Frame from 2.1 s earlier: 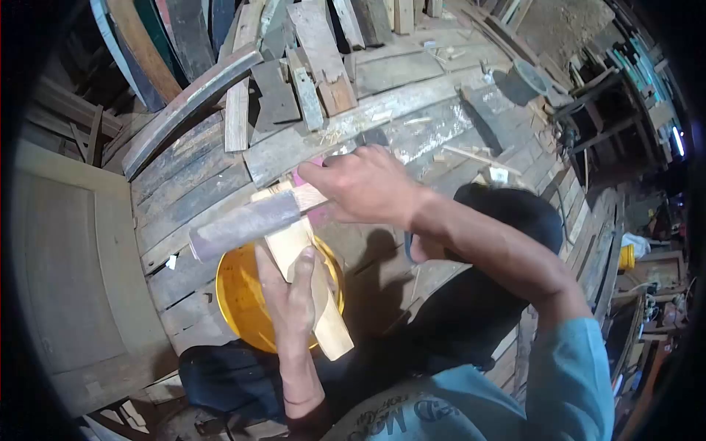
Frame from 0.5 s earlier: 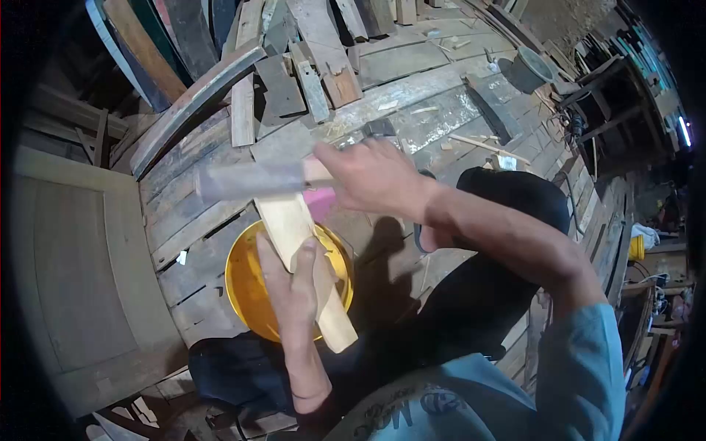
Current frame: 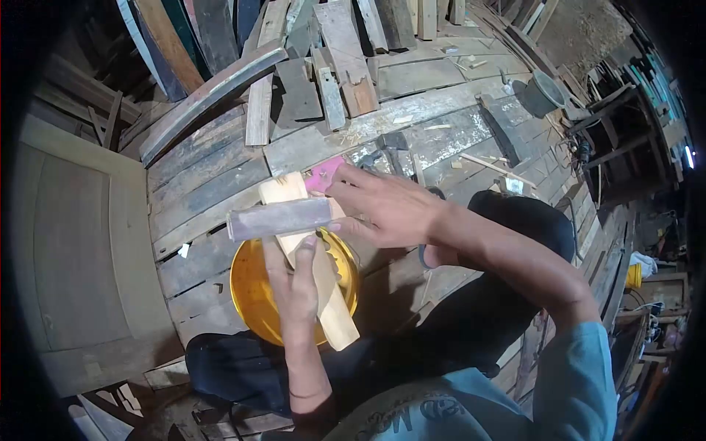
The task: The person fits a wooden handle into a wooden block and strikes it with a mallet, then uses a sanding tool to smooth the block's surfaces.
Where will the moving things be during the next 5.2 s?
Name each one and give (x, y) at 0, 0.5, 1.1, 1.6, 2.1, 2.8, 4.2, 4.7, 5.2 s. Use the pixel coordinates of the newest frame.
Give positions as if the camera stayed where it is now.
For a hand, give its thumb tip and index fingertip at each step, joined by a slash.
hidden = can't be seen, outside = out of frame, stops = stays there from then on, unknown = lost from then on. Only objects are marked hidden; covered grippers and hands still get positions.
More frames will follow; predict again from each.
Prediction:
pale wooden block: (310, 258) (319, 267) (329, 268) (325, 266) (328, 267) (323, 271) (313, 268) (305, 269) (299, 270)
grey sandpaper-wrapped sanding stick: (291, 216) (289, 186) (291, 178) (298, 211) (299, 214) (291, 176) (282, 176) (295, 240) (292, 226)
left hand: (309, 238)/(277, 217) (321, 242)/(305, 212) (335, 244)/(293, 201) (328, 245)/(302, 209) (329, 246)/(313, 218) (331, 257)/(301, 212) (314, 241)/(273, 211) (307, 244)/(268, 217) (303, 245)/(265, 217)
right hand: (336, 229)/(323, 188) (326, 210)/(311, 171) (337, 199)/(319, 160) (334, 220)/(338, 194) (333, 221)/(339, 190) (326, 206)/(331, 172) (317, 219)/(318, 184) (330, 246)/(326, 211) (326, 244)/(326, 211)

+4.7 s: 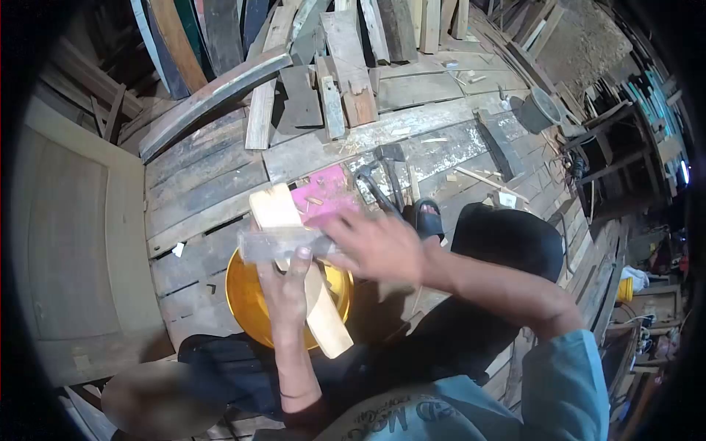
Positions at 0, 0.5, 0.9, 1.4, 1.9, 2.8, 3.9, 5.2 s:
pale wooden block: (304, 271) (299, 272) (290, 274) (300, 274) (302, 275) (309, 272) (290, 274) (294, 274)
grey sandpaper-wrapped sanding stick: (296, 243) (293, 230) (296, 261) (280, 217) (275, 200) (286, 218) (292, 248) (295, 252)
left hand: (308, 247)/(270, 220) (305, 248)/(267, 220) (295, 246)/(251, 212) (305, 250)/(267, 216) (298, 245)/(261, 217) (301, 247)/(268, 222) (280, 249)/(255, 217) (287, 243)/(259, 217)
right hand: (330, 251)/(327, 216) (325, 248)/(327, 216) (322, 263)/(323, 234) (309, 242)/(318, 214) (300, 231)/(307, 199) (313, 236)/(316, 204) (320, 269)/(324, 235) (319, 267)/(322, 235)

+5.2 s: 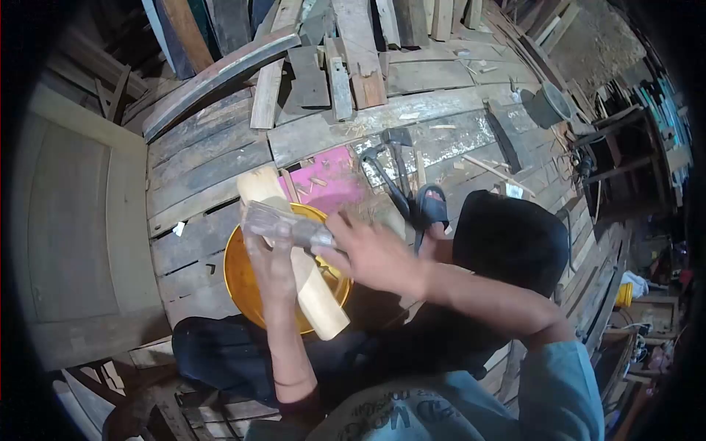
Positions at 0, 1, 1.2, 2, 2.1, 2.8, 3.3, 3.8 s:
pale wooden block: (293, 252) (299, 259) (285, 260) (320, 256) (297, 259) (296, 264) (322, 265) (332, 262)
grey sandpaper-wrapped sanding stick: (296, 229) (276, 197) (285, 225) (290, 156) (295, 202) (370, 89) (348, 109) (334, 130)
left hand: (287, 219)/(259, 193) (284, 224)/(261, 208) (263, 225)/(243, 204) (328, 233)/(278, 194) (292, 226)/(260, 196) (252, 258)/(266, 205) (291, 235)/(302, 202) (327, 236)/(324, 200)
right hand: (320, 246)/(325, 212) (301, 219)/(312, 192) (308, 241)/(314, 209) (318, 193)/(330, 174) (320, 230)/(332, 206) (383, 114)/(392, 125) (373, 143)/(389, 148) (345, 197)/(369, 159)

